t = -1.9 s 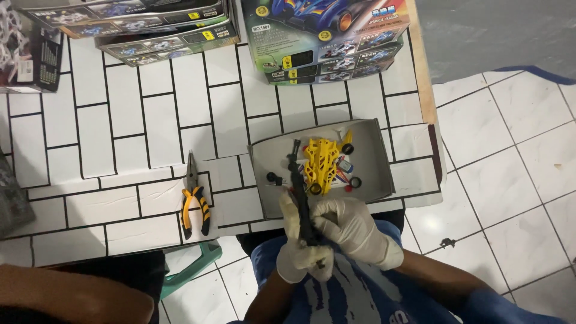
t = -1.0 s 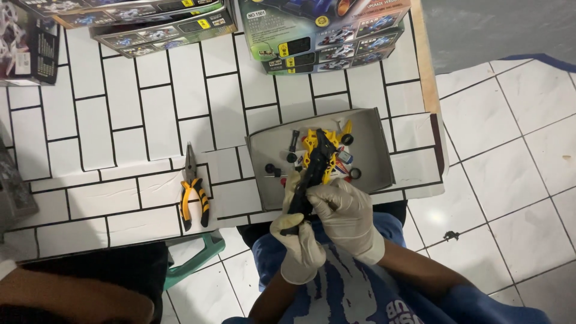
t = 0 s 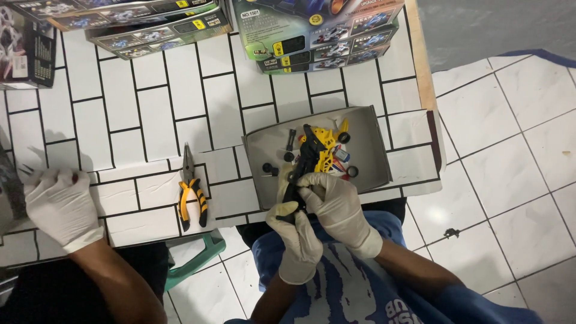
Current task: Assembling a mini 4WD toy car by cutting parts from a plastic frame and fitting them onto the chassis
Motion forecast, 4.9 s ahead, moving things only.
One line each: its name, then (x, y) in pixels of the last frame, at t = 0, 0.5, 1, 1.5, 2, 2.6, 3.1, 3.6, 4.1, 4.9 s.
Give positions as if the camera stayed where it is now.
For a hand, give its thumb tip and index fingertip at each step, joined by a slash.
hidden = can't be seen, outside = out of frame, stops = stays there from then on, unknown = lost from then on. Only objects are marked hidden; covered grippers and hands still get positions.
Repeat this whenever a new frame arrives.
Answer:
black toy car chassis: (301, 171) (267, 180) (280, 177) (334, 164) (338, 167) stops
yellow and black pliers: (189, 184) (189, 184) (189, 184) (189, 184) (187, 185) (255, 170) (413, 138) (396, 180) (322, 201) (313, 209)
small silver motor: (342, 155) (342, 155) (356, 151) (369, 147) (324, 156) hidden hidden (311, 152) (274, 158) (278, 193)
left hand: (299, 212)/(291, 204) (258, 207)/(232, 193) (249, 187)/(243, 169) (305, 157)/(290, 134) (223, 182)/(188, 175) (267, 185)/(252, 162) (340, 167)/(320, 148) (316, 160)/(312, 149) (273, 156)/(274, 146) (288, 198)/(277, 184)
right hand: (296, 183)/(292, 184) (343, 151)/(340, 154) (339, 160)/(345, 152) (362, 151)/(366, 144) (323, 164)/(330, 156) (335, 182)/(311, 162) (400, 156)/(399, 138) (391, 197)/(384, 195) (320, 229)/(319, 222) (331, 233)/(319, 206)

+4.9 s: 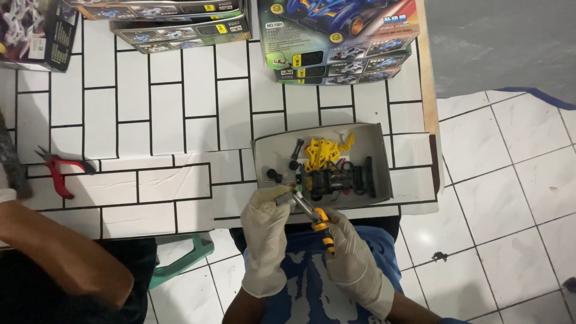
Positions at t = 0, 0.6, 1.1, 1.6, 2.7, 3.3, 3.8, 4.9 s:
left hand: (294, 203)/(285, 189) (288, 207)/(284, 188) (291, 215)/(279, 195) (292, 209)/(292, 194) (298, 203)/(283, 187) (293, 210)/(292, 198) (297, 202)/(287, 192) (286, 196)/(294, 191)
right hand: (329, 243)/(321, 215) (340, 243)/(327, 217) (350, 238)/(336, 218) (344, 240)/(331, 220) (342, 247)/(328, 223) (357, 233)/(337, 218) (347, 244)/(332, 224) (346, 242)/(329, 221)

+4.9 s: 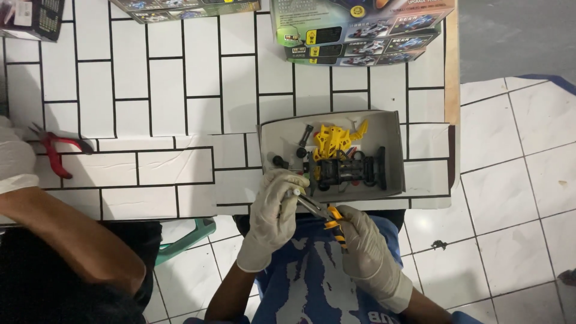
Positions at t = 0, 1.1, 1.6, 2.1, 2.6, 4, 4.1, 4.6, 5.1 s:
yellow and black pliers: (328, 215) (327, 215) (326, 217) (329, 214) (318, 219) (325, 221) (329, 225) (388, 191) (291, 190)
small silver motor: (291, 193) (296, 192) (295, 191) (298, 188) (297, 184) hidden hidden (295, 149) (295, 149)
left hand: (294, 188)/(304, 184) (302, 190)/(305, 187) (305, 194)/(302, 177) (311, 189)/(306, 179) (308, 186)/(302, 174) (294, 170)/(287, 156) (295, 167)/(288, 153) (363, 218)/(349, 182) (282, 210)/(278, 178)
right hand: (354, 236)/(338, 214) (347, 231)/(336, 210) (343, 228)/(332, 213) (345, 228)/(340, 210) (333, 229)/(321, 218) (317, 239)/(317, 223) (322, 242)/(322, 223) (384, 218)/(376, 189) (406, 203)/(383, 198)

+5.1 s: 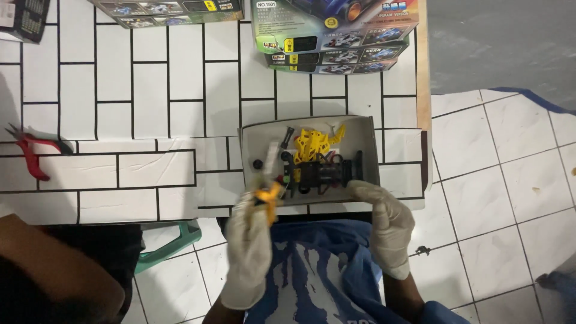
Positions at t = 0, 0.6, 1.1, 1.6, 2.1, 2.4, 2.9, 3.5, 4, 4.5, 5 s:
black toy car chassis: (328, 172) (328, 172) (328, 172) (328, 172) (314, 170) (304, 174) (317, 148) (220, 190) (267, 186) hidden hidden
yellow and black pliers: (268, 189) (172, 162) (171, 170) stops
small silver motor: (275, 152) (275, 152) (275, 152) (275, 152) (268, 151) (267, 154) (230, 152) (190, 149) hidden hidden hidden
gray cardboard parts tray: (309, 160) (309, 160) (309, 160) (306, 161) (310, 156) (313, 157) (348, 136) (245, 165) (294, 184) hidden hidden
Mars Adventurer printed box lid: hidden hidden hidden hidden (310, 189) (310, 189) (310, 189) (349, 144) (323, 137) (311, 152) (305, 155)
left hand: (258, 208)/(255, 177) (183, 169)/(154, 162) (231, 178)/(218, 162) (300, 212)/(236, 159) (292, 204)/(232, 158) (293, 202)/(234, 157) (281, 211)/(229, 150) (189, 227)/(169, 203) (228, 201)/(214, 172) (264, 184)/(243, 154) (257, 239)/(247, 191)
right hand: (375, 199)/(355, 196) (369, 165)/(377, 139) (372, 164)/(376, 141) (377, 155)/(375, 153) (368, 151)/(377, 127) (373, 163)/(366, 114) (424, 144)/(420, 100) (383, 122)/(399, 102) (412, 150)/(412, 121) (386, 182)/(382, 163) (448, 170)/(444, 132)

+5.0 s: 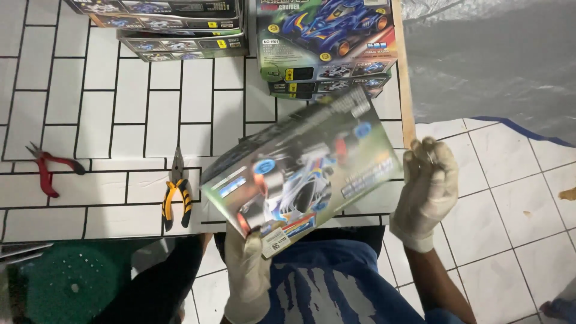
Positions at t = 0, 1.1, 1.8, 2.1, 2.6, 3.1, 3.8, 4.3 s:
Mars Adventurer printed box lid: (301, 171) (300, 223) (300, 170) (306, 170) (307, 174) (308, 167) (316, 183) (301, 196)
left hand: (259, 241)/(250, 200) (256, 244)/(244, 218) (245, 147)/(230, 143) (265, 152)/(243, 154) (260, 155)/(250, 137) (252, 156)/(243, 145) (308, 160)/(306, 132) (264, 144)/(307, 133)
right hand: (424, 174)/(419, 144) (370, 207)/(352, 161) (347, 147)/(353, 137) (350, 146)/(353, 147) (347, 147)/(346, 159) (359, 178)/(366, 170) (353, 152)/(356, 150) (335, 156)/(334, 141)

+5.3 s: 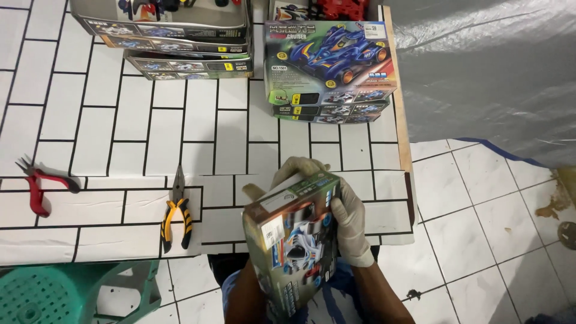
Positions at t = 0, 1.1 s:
Mars Adventurer printed box lid: (295, 241) (338, 176)
left hand: (312, 205)/(309, 169) (262, 175)/(262, 159)
right hand: (330, 194)/(319, 175) (410, 173)/(401, 163)

